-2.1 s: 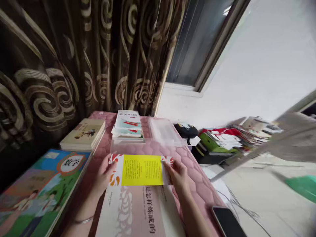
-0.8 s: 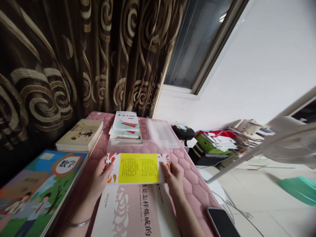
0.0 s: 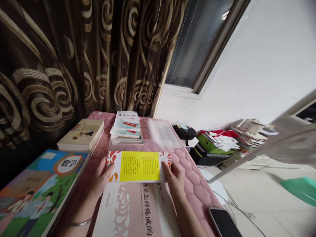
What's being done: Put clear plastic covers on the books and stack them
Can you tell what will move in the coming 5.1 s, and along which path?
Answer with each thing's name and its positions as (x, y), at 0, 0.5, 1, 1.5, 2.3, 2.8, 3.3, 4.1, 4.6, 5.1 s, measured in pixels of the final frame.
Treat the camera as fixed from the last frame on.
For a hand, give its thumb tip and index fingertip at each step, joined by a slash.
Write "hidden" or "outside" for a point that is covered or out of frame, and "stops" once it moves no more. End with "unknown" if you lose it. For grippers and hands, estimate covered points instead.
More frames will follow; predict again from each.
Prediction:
pink and white book with yellow flap: (138, 192) (138, 191) (138, 190) (139, 190) (139, 189) (139, 187) (139, 184) stops

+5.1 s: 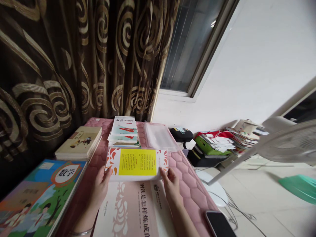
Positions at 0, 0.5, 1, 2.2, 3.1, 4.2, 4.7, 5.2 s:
right hand: (161, 169)/(159, 164) (161, 169)/(159, 165) (161, 169)/(159, 164) (161, 168)/(159, 163) (162, 168)/(158, 165) (160, 164)/(160, 167) (154, 157)/(156, 160) (152, 161)/(153, 162)

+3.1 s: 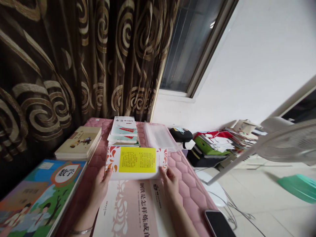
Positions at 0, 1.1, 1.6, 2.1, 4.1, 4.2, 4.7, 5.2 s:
pink and white book with yellow flap: (136, 190) (136, 190) (134, 192) (134, 193) (132, 208) (132, 208) (131, 205) (131, 203)
clear plastic book cover: (137, 160) (136, 158) (134, 157) (134, 160) (132, 171) stops
right hand: (161, 167)/(158, 165) (159, 163)/(160, 167) (154, 157)/(155, 160) (152, 160)/(153, 162) (152, 170)/(152, 170) (153, 169)/(153, 170) (135, 183)/(136, 171) (139, 185)/(140, 174)

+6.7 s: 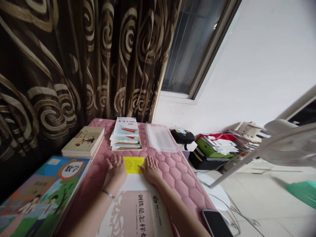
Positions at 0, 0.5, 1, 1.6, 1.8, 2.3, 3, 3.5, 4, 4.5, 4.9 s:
right hand: (142, 166)/(147, 158) (142, 166)/(147, 158) (127, 164)/(130, 157) (143, 164)/(147, 157) (143, 164)/(147, 157) (137, 164)/(141, 156) (143, 163)/(148, 157) (138, 164)/(143, 157) (111, 159)/(120, 154) (111, 168)/(118, 160) (110, 165)/(119, 158)

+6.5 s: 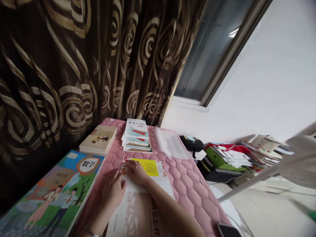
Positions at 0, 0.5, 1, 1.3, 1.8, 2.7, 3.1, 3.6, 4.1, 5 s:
left hand: (123, 180)/(123, 177) (122, 179)/(124, 173) (167, 187)/(164, 176) (169, 188)/(164, 178) (168, 188)/(164, 179) (168, 188)/(164, 178) (168, 187)/(164, 177) (168, 187)/(164, 177) (163, 183)/(162, 176) (135, 168)/(138, 161)
right hand: (128, 170)/(126, 164) (165, 182)/(160, 178) unknown

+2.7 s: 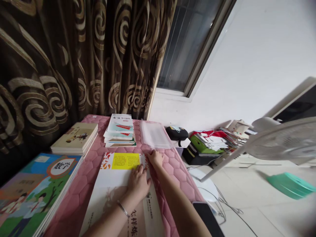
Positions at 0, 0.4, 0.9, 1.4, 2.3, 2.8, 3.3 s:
left hand: (149, 178)/(146, 170) (148, 178)/(146, 169) (149, 178)/(146, 169) (144, 175)/(144, 168) (116, 164)/(121, 157) (115, 163)/(113, 153) (114, 161)/(114, 153)
right hand: (147, 153)/(150, 155) (148, 166)/(152, 167) (147, 154)/(150, 155) (146, 166)/(144, 160) (114, 161)/(117, 154) (133, 160)/(138, 154) (135, 161)/(140, 154)

